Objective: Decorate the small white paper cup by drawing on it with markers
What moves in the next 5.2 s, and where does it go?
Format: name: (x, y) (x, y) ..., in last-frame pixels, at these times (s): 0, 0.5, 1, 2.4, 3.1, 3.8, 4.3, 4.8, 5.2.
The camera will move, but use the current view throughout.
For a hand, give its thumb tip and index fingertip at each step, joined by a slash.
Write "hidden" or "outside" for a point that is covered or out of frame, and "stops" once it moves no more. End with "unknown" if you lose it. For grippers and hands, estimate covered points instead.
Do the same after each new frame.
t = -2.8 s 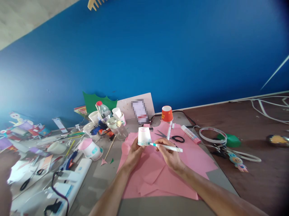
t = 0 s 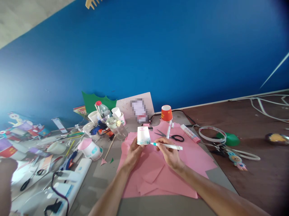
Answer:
small white paper cup: (144, 136) (143, 136) (143, 136) (145, 137) (145, 138) (151, 138) (150, 143) (145, 142) (141, 142)
white marker with teal tip: (168, 146) (171, 140) (167, 146) stops
right hand: (158, 142)/(156, 146) (164, 134)/(158, 133) (160, 139)/(156, 133) (157, 142)/(155, 136) (157, 142)/(155, 135) (157, 140)/(156, 137) (156, 142)/(154, 138) (156, 144)/(154, 137) (159, 143)/(156, 135)

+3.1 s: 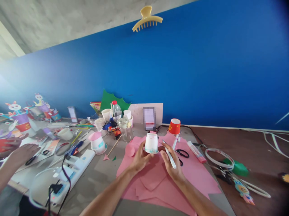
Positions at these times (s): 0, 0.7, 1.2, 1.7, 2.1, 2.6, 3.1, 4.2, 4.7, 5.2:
small white paper cup: (151, 143) (157, 145) (156, 149) (151, 147) (147, 146) (131, 140) (150, 155) (169, 178) (173, 177) (165, 174)
white marker with teal tip: (170, 156) (172, 156) (170, 156) (169, 157) (171, 156) (161, 157) hidden (138, 153) stops
pink paper circle: (130, 150) (130, 150) (130, 150) (130, 150) (130, 150) (130, 150) (130, 150) (130, 150) (130, 150) (132, 142)
left hand: (154, 152)/(151, 140) (157, 158)/(156, 144) (150, 150)/(151, 141) (145, 144)/(148, 141) (144, 143)/(147, 140) (124, 135)/(130, 132) (144, 149)/(148, 143) (173, 202)/(171, 169) (181, 200)/(175, 171) (166, 188)/(165, 160)
right hand: (162, 149)/(161, 142) (163, 148)/(162, 145) (162, 150)/(160, 146) (161, 152)/(160, 144) (165, 152)/(163, 143) (163, 156)/(155, 144) (164, 153)/(159, 145) (144, 139)/(141, 137) (129, 145)/(125, 140) (134, 137)/(133, 140)

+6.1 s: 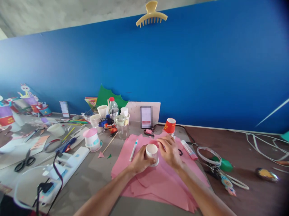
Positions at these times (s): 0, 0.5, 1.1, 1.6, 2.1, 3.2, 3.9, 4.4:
pink paper circle: (156, 142) (152, 147) (155, 152) (156, 151) hidden (164, 156) stops
pink and white glue tube: (189, 149) (189, 149) (189, 149) (189, 149) (189, 149) (189, 131) (166, 142) (168, 151)
left hand: (157, 161)/(153, 147) (158, 158)/(150, 143) (158, 163)/(153, 143) (156, 162)/(155, 148) (152, 155)/(150, 144) (151, 156)/(150, 144) (153, 159)/(151, 145) (153, 160)/(152, 146)
right hand: (161, 142)/(155, 141) (159, 150)/(153, 150) (153, 155)/(151, 141) (155, 150)/(152, 144) (162, 145)/(162, 141) (191, 128)/(189, 121) (165, 147)/(160, 136) (167, 140)/(166, 147)

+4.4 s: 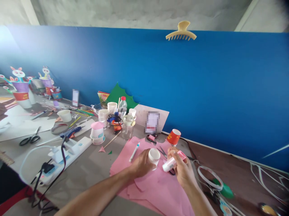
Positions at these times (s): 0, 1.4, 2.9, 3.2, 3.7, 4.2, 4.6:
pink and white glue tube: (174, 161) (157, 150) hidden (160, 143) (156, 148) (155, 148) (156, 143)
right hand: (173, 149)/(170, 156) (150, 146)/(155, 153) unknown

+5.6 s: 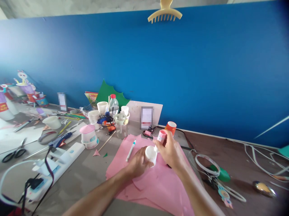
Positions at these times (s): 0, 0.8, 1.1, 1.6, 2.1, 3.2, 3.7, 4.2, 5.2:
pink and white glue tube: (161, 139) (151, 143) (150, 144) (158, 138) (154, 141) (150, 144) (158, 143) (152, 144) (151, 145)
right hand: (155, 140)/(159, 134) (148, 145)/(148, 144) (148, 146)/(147, 145) (156, 142)/(157, 141) (151, 145)/(153, 145) (149, 147)/(149, 148) (154, 144)/(154, 146) (149, 147)/(151, 146) (148, 148)/(148, 149)

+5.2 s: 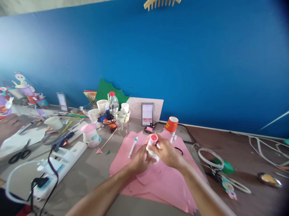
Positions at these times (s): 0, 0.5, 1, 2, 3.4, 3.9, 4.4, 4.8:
pink and white glue tube: (153, 141) (159, 135) (168, 132) (172, 135) (163, 127) (158, 121) (160, 122) (160, 127)
right hand: (150, 144)/(150, 145) (157, 139)/(158, 139) (168, 127)/(166, 127) (170, 132)/(169, 133) (161, 127)/(163, 130) (159, 121)/(157, 124) (159, 125)/(159, 127) (161, 133)/(161, 132)

